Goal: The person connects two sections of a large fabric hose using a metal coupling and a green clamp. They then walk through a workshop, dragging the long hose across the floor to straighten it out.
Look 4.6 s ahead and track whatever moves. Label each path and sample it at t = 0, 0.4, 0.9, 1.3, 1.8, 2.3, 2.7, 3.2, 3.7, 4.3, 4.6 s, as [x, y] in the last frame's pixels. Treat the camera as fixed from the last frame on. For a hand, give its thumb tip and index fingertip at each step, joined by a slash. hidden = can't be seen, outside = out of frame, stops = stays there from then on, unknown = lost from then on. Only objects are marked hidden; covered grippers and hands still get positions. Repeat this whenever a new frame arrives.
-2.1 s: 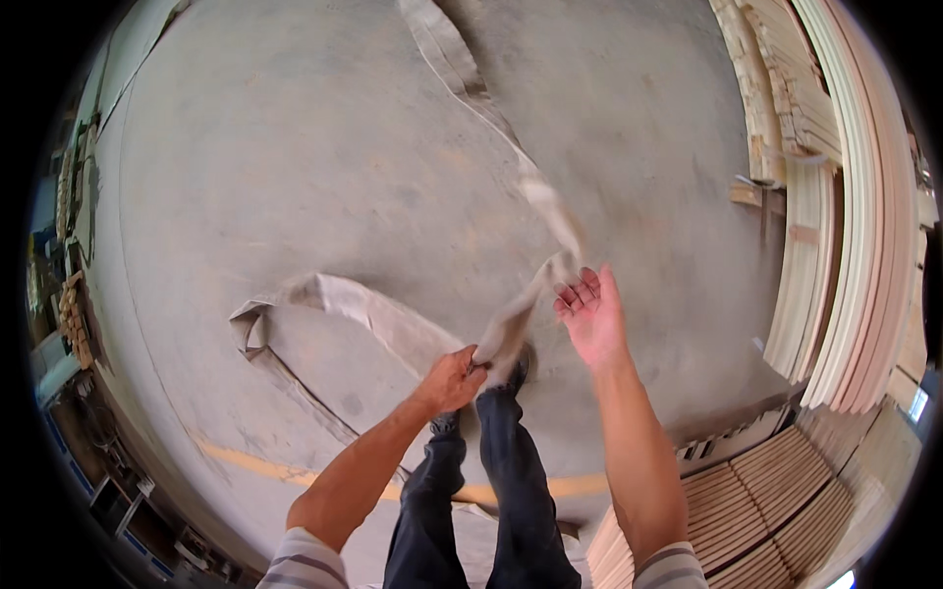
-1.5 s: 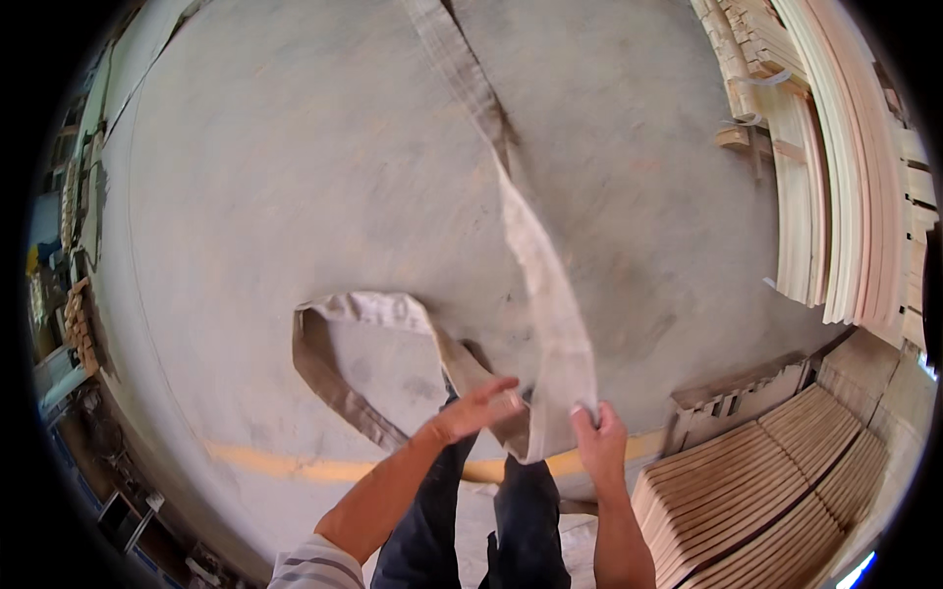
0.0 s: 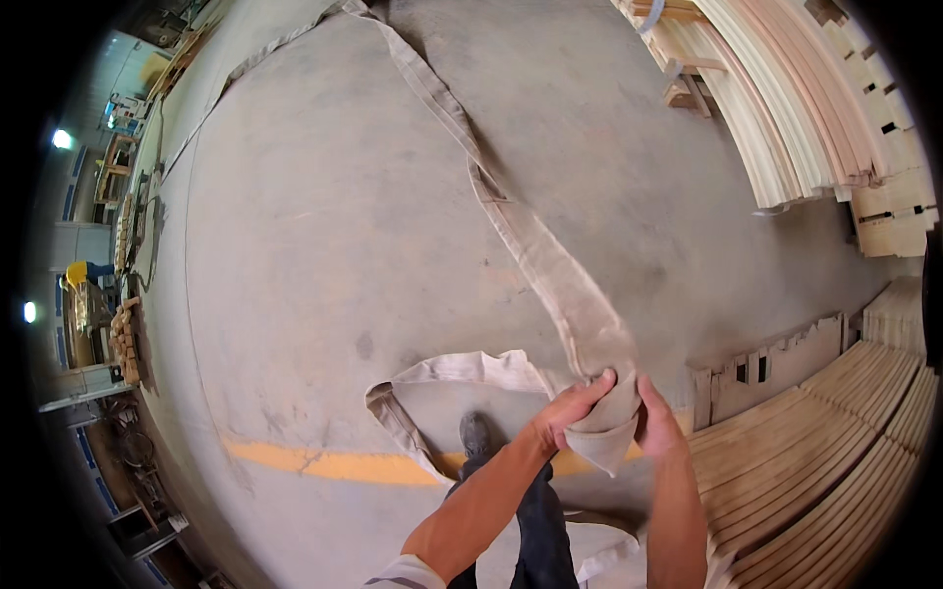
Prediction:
long flat fabric hose: [601, 368] [703, 323] [644, 336] [621, 290] [610, 341] [565, 367] [565, 367] [565, 367] [565, 367] [511, 524] [529, 543]
left hand: [610, 372]/[629, 387] [709, 304]/[689, 315] [697, 276]/[695, 276] [713, 202]/[714, 211] [706, 229]/[701, 228] [602, 228]/[601, 218] [483, 369]/[494, 354] [415, 462]/[427, 442] [449, 413]/[436, 380] [511, 514]/[512, 507] [525, 545]/[528, 536]
right hand: [644, 379]/[617, 376] [740, 354]/[747, 345] [663, 351]/[696, 327] [641, 326]/[668, 320] [626, 423]/[625, 429] [466, 424]/[469, 427] [311, 479]/[315, 482] outside [510, 526]/[520, 522] outside outside

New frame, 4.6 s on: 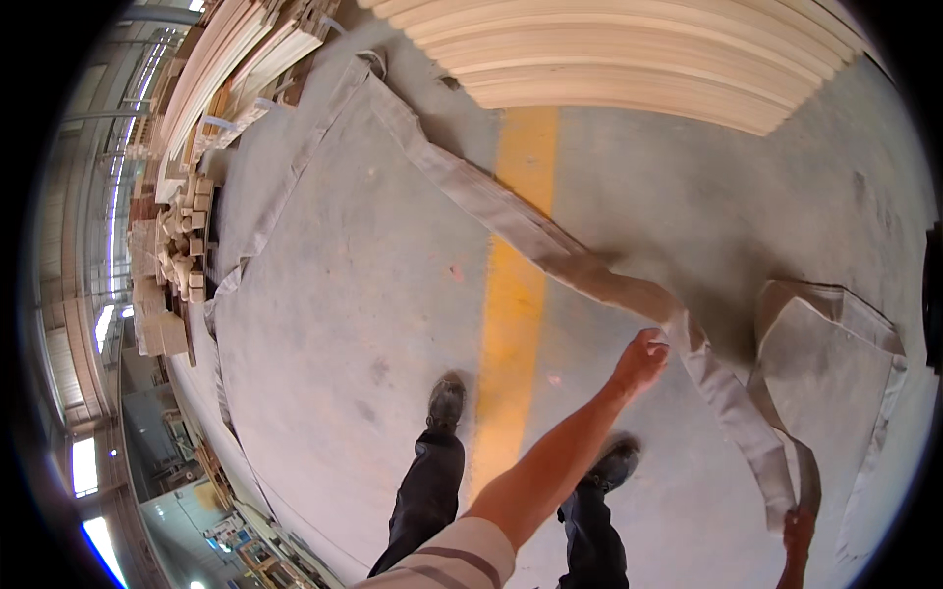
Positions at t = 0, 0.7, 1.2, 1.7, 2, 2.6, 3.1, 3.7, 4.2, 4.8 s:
long flat fabric hose: [693, 346] [746, 493] [593, 511] [671, 585] [687, 587] outside outside outside outside outside
left hand: [663, 351]/[660, 340] outside/[704, 578] outside outside outside outside outside outside outside outside
right hand: [790, 514]/[796, 514] outside/[708, 579] [673, 528]/[639, 517] outside outside outside outside outside outside outside

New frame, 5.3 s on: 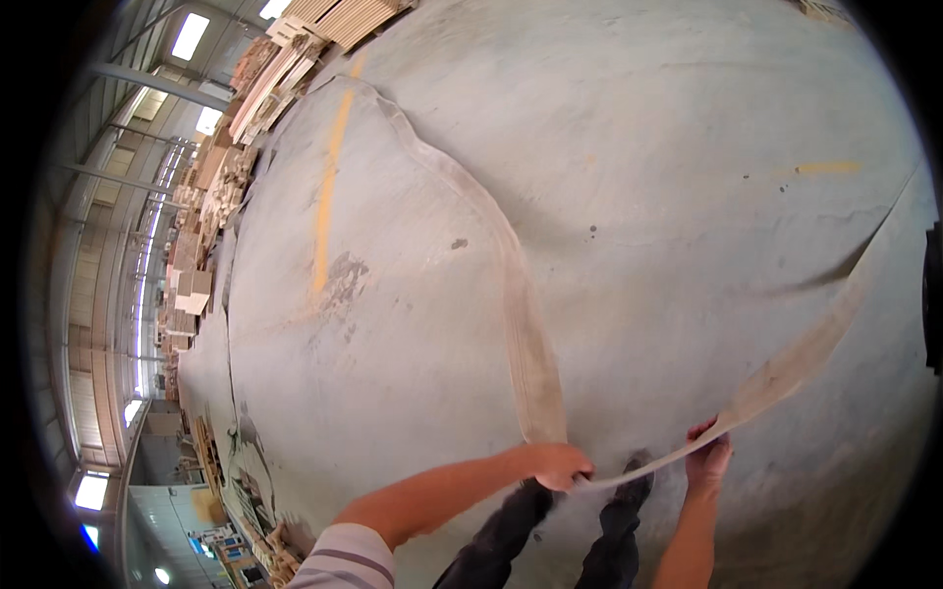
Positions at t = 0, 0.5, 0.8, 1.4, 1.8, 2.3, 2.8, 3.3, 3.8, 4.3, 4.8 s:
long flat fabric hose: [626, 476] [687, 507] [718, 515] [720, 571] [711, 573] [751, 576] outside outside outside outside outside
left hand: [568, 491]/[583, 474] [703, 554]/[703, 539] outside outside outside outside outside unknown
right hand: [727, 424]/[710, 421] [653, 570]/[639, 560] [736, 536]/[724, 532] outside outside outside outside outside unknown

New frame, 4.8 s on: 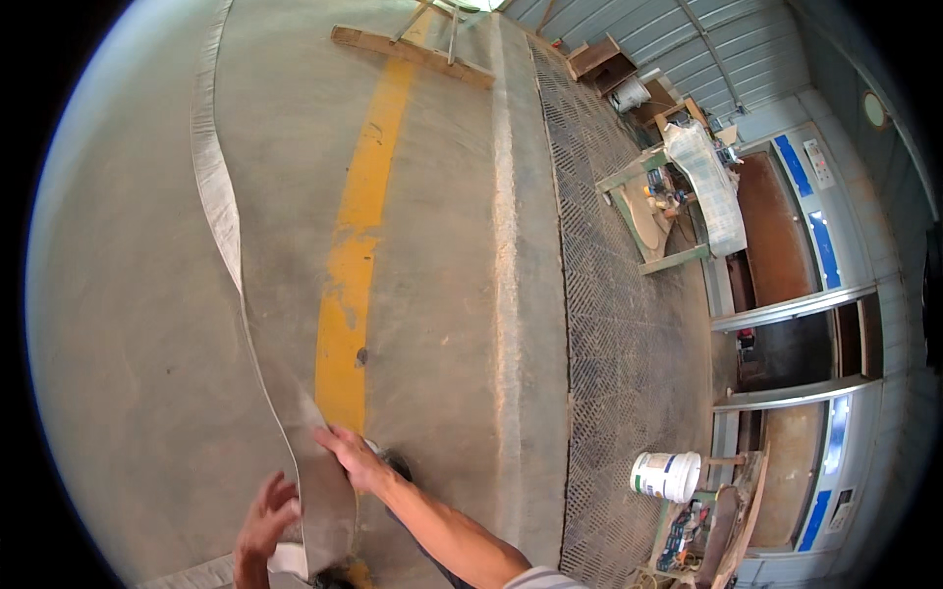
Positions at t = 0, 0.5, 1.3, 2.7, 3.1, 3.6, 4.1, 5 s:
long flat fabric hose: [312, 456] [410, 375] [375, 156] [375, 156] [375, 156] [378, 152] [376, 114] [280, 91]
left hand: [309, 511]/[305, 487] [448, 450]/[452, 442] [237, 563]/[225, 550] [346, 208]/[342, 213] [344, 187]/[341, 171] [361, 191]/[360, 179] [324, 157]/[320, 156] [114, 94]/[113, 109]
right hand: [321, 433]/[315, 439] [433, 370]/[419, 384] [534, 429]/[532, 426] [424, 229]/[434, 224] [405, 236]/[421, 225] [435, 240]/[442, 243] [434, 211]/[442, 211] [336, 85]/[344, 94]

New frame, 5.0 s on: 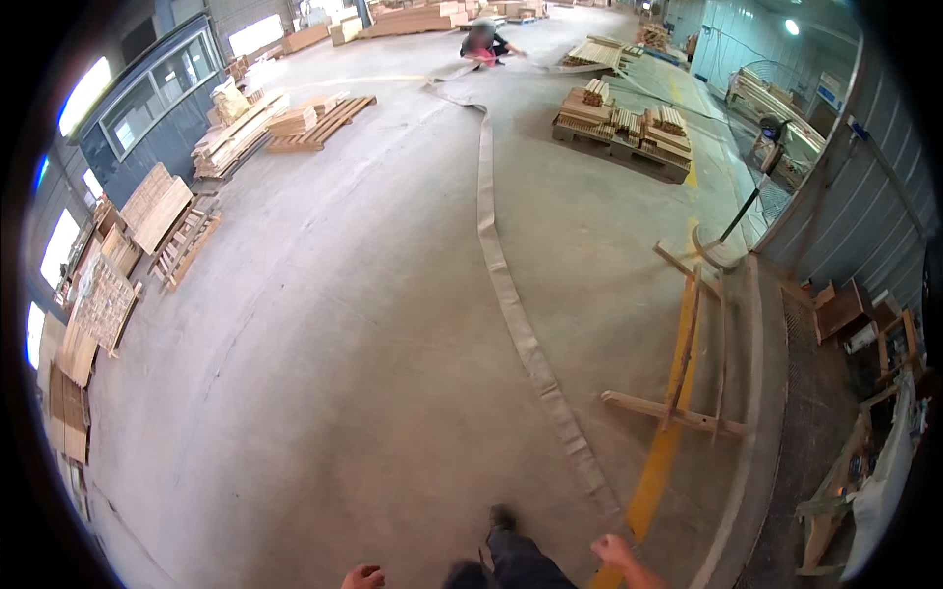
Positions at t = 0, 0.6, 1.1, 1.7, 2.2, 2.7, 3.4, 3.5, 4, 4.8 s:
long flat fabric hose: [548, 390] [548, 390] [548, 390] [548, 390] [548, 390] [488, 79] [436, 75] [430, 81] [420, 42] [420, 42]
left hand: [380, 578]/[378, 570] [303, 342]/[304, 347] [322, 230]/[323, 233] [370, 120]/[369, 120] [437, 113]/[440, 109] [476, 119]/[480, 118] [406, 123]/[406, 125] [400, 125]/[401, 127] [398, 97]/[400, 100] [384, 100]/[384, 102]
right hand: [597, 550]/[602, 550] [519, 378]/[528, 385] [468, 241]/[475, 252] [455, 177]/[459, 187] [478, 142]/[486, 145] [486, 137]/[488, 138] [419, 140]/[419, 143] [414, 139]/[415, 142] [393, 111]/[392, 115] [399, 96]/[397, 97]

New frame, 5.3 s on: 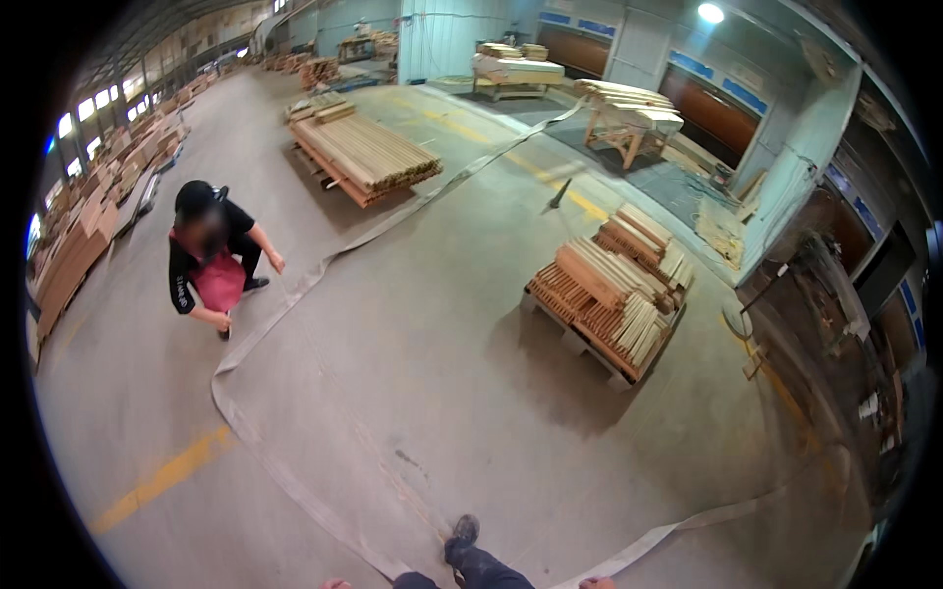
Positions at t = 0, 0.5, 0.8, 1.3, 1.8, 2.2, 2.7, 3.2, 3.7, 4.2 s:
left hand: [347, 588]/[347, 584] [380, 454]/[379, 452] [503, 421]/[500, 419] [626, 454]/[618, 453] [696, 467]/[691, 465] [678, 506]/[669, 503] [637, 489]/[629, 489] [585, 480]/[578, 482] [560, 416]/[549, 416] [462, 380]/[456, 381]
right hand: outside outside outside outside [686, 588]/outside outside outside [729, 528]/[727, 532] [705, 428]/[705, 433] [663, 375]/[665, 374]

